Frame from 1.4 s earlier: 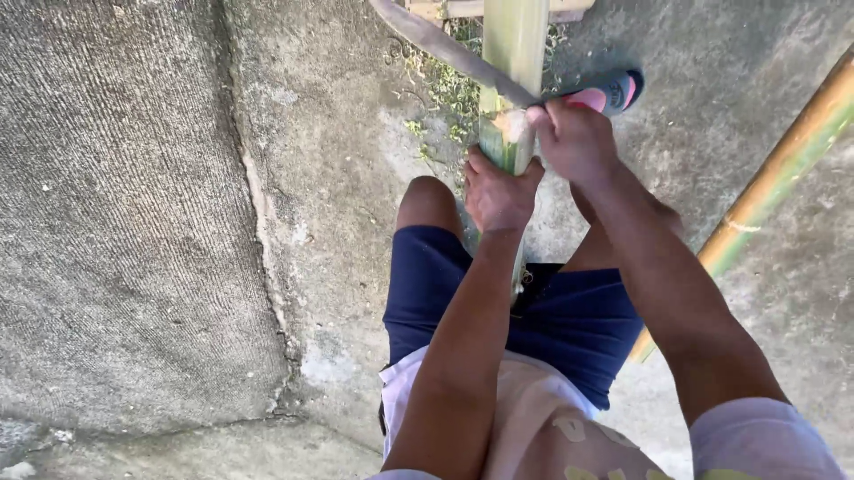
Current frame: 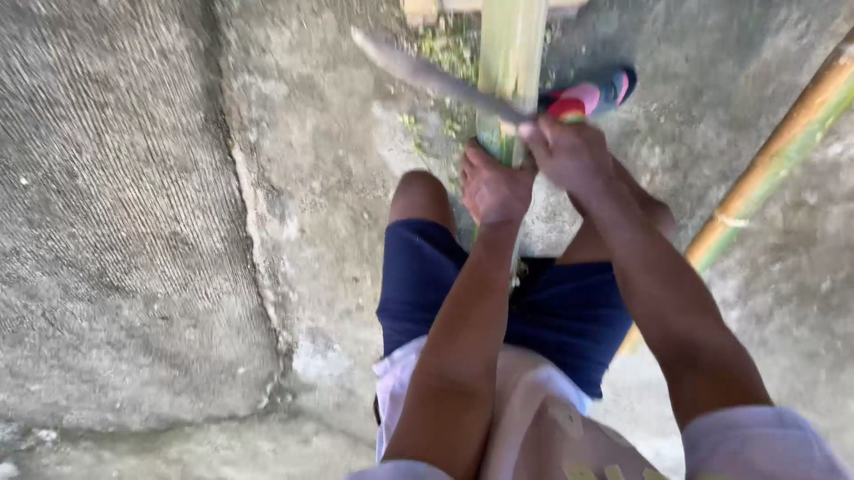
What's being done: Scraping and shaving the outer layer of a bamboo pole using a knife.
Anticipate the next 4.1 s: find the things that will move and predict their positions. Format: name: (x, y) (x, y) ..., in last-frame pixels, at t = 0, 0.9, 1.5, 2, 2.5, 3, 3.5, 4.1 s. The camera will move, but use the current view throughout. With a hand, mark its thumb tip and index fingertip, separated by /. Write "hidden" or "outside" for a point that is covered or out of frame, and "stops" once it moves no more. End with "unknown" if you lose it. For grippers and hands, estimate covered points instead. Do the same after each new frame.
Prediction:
long machete knife: (456, 88) (514, 51) (544, 48) (513, 50) (456, 72) (526, 41) (562, 46) (518, 51)
right hand: (522, 128)/(538, 133) (539, 104)/(556, 120) (554, 92)/(561, 108) (541, 102)/(557, 116) (530, 112)/(546, 122) (562, 62)/(573, 82) (559, 88)/(568, 97) (573, 78)/(573, 87)

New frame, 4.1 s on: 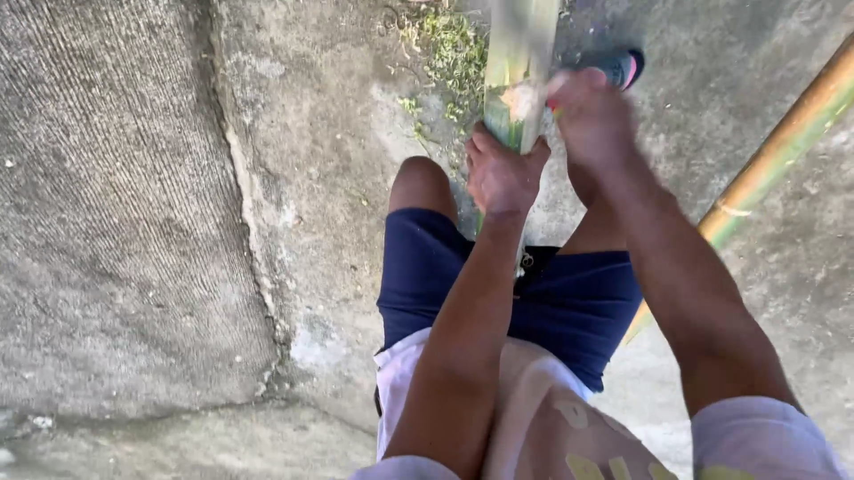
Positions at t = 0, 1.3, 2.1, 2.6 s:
long machete knife: (528, 37) (549, 32) (513, 25) (518, 27)
pale green shaved bamboo pole: (515, 103) (513, 104) (509, 75) (506, 82)
left hand: (541, 149)/(474, 130) (540, 146)/(472, 127) (533, 180)/(466, 155) (532, 182)/(469, 159)
right hand: (585, 66)/(584, 77) (582, 60)/(583, 81) (567, 60)/(569, 78) (573, 68)/(571, 89)

